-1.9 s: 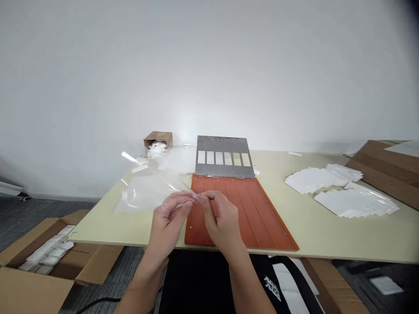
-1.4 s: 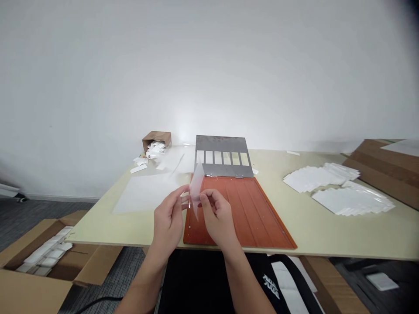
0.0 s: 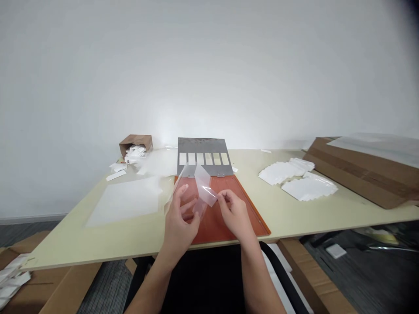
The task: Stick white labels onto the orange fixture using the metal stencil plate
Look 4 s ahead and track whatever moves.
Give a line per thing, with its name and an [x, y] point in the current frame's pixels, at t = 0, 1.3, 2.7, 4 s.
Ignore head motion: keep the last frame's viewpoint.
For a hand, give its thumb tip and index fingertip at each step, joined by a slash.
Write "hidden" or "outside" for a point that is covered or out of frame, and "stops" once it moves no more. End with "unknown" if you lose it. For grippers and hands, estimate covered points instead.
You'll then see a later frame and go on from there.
clear plastic backing sheet: [185, 181] [196, 198] [196, 197] [189, 192]
translucent white label strip: [205, 186] [236, 205] [228, 200] [248, 212]
translucent white label strip: hidden [215, 221] [204, 207] [196, 199]
left hand: [197, 211]/[186, 187] [204, 214]/[200, 199] [193, 205]/[195, 203] [181, 200]/[182, 199]
right hand: [220, 195]/[217, 201] [261, 212]/[257, 215] [250, 214]/[246, 218] [269, 223]/[268, 228]

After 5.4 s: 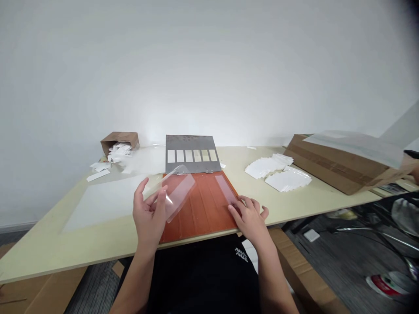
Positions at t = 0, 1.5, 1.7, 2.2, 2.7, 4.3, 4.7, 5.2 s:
clear plastic backing sheet: [174, 187] [174, 169] [177, 168] [176, 185] [171, 192] hidden [136, 188] [132, 190]
translucent white label strip: [181, 194] [185, 168] [188, 166] [194, 188] [208, 203] [217, 194] [215, 192] [205, 189]
left hand: [165, 191]/[148, 180] [184, 205]/[184, 198] [185, 203]/[186, 197] [180, 199]/[176, 192] [168, 196]/[160, 181] unknown
right hand: [231, 206]/[231, 204] [190, 209]/[186, 203] [192, 205]/[189, 207] [202, 205]/[199, 208] [228, 211]/[226, 214] [222, 207]/[218, 204] [219, 202]/[218, 201] [199, 204]/[198, 192]

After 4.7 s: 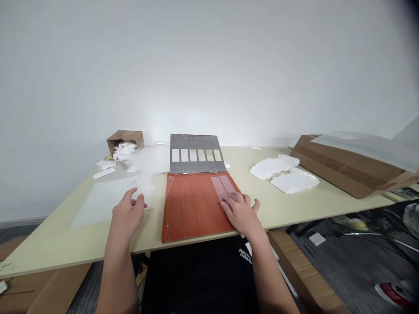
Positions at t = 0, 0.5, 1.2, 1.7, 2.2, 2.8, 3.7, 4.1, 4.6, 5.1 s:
clear plastic backing sheet: [141, 186] [137, 188] [125, 180] [150, 138] [144, 154] [144, 158] hidden hidden hidden hidden
clear plastic backing sheet: [110, 199] [110, 199] [110, 199] [110, 199] [110, 199] [110, 199] [117, 192] [118, 184] [121, 182] [130, 181]
translucent white label strip: hidden hidden hidden hidden hidden hidden hidden hidden [144, 173] [155, 174]
left hand: [142, 195]/[138, 189] [135, 193]/[136, 198] [102, 190]/[112, 191] [95, 193]/[78, 190] [126, 207]/[101, 205] [145, 214]/[142, 200] [127, 192]/[129, 197] [144, 189]/[145, 192] [153, 192]/[153, 195] [158, 191]/[159, 196]
right hand: [224, 202]/[223, 202] [204, 204]/[202, 192] [146, 203]/[127, 177] [160, 140]/[156, 138] [151, 146]/[143, 139] [140, 171]/[146, 166] [148, 175]/[149, 173] [144, 204]/[149, 198] [153, 200]/[151, 199] [162, 196]/[162, 199]

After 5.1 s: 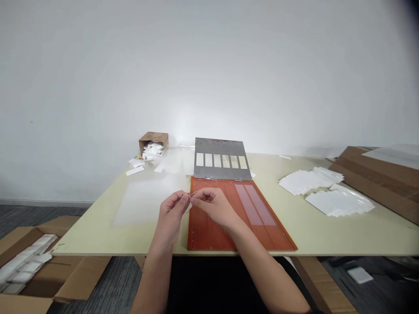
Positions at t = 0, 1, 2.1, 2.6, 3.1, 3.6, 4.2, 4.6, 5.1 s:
clear plastic backing sheet: [164, 181] [181, 183] [200, 189] [205, 193] [209, 197] [209, 190] stops
translucent white label strip: [186, 177] [200, 188] [217, 194] [228, 200] [238, 207] [236, 205] [237, 201] stops
left hand: [190, 195]/[189, 200] [198, 207]/[194, 185] [202, 203]/[191, 184] [206, 206]/[193, 188] [210, 209]/[197, 190] [210, 205]/[193, 188] [212, 206]/[193, 185] [213, 208]/[193, 185] [214, 210]/[200, 186]
right hand: [192, 200]/[191, 203] [207, 196]/[207, 202] [227, 206]/[225, 210] [243, 219]/[239, 221] [256, 232]/[252, 236] [249, 230]/[240, 223] [239, 219]/[237, 215] [237, 217]/[237, 211] [220, 210]/[221, 211]

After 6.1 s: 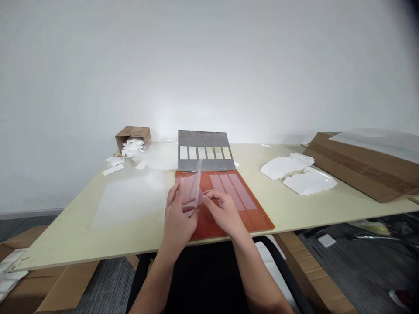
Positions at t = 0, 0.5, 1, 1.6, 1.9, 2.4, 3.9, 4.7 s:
clear plastic backing sheet: [189, 185] [186, 186] [185, 186] [186, 186] [186, 184] [186, 185] [184, 183] [173, 180]
translucent white label strip: [198, 185] [199, 188] [202, 188] [207, 189] [209, 191] [212, 194] [210, 189] [210, 189]
left hand: [195, 207]/[184, 179] [192, 206]/[174, 176] [189, 205]/[168, 175] [192, 204]/[166, 177] [193, 203]/[165, 177] [191, 200]/[163, 177] [193, 204]/[171, 175] [184, 205]/[153, 172]
right hand: [203, 196]/[202, 203] [206, 197]/[205, 203] [210, 196]/[209, 203] [217, 204]/[216, 209] [220, 206]/[218, 211] [223, 209]/[220, 213] [195, 200]/[194, 203] [200, 198]/[197, 202]

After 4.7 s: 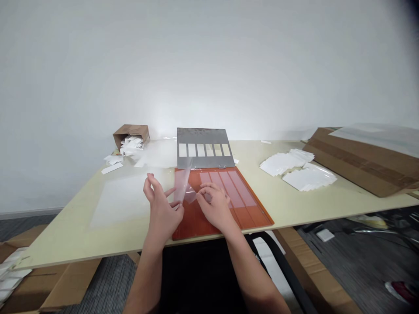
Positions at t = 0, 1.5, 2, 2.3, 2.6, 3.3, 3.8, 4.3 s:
clear plastic backing sheet: [172, 178] [146, 175] [154, 177] [157, 177] [155, 177] [155, 175] [160, 175] [154, 179]
translucent white label strip: [187, 187] [193, 187] [197, 193] [198, 192] [197, 191] [196, 182] stops
translucent white label strip: hidden hidden hidden hidden hidden [169, 173] [174, 177] [171, 186]
left hand: [183, 203]/[151, 170] [157, 200]/[103, 178] [168, 199]/[132, 170] [176, 194]/[136, 170] [169, 191]/[129, 172] [168, 188]/[123, 174] [162, 187]/[157, 177] [171, 202]/[141, 169]
right hand: [200, 196]/[197, 199] [207, 203]/[204, 207] [210, 212]/[203, 209] [207, 209]/[201, 207] [207, 208]/[200, 204] [173, 202]/[172, 205] [178, 202]/[177, 205] [183, 199]/[181, 202]

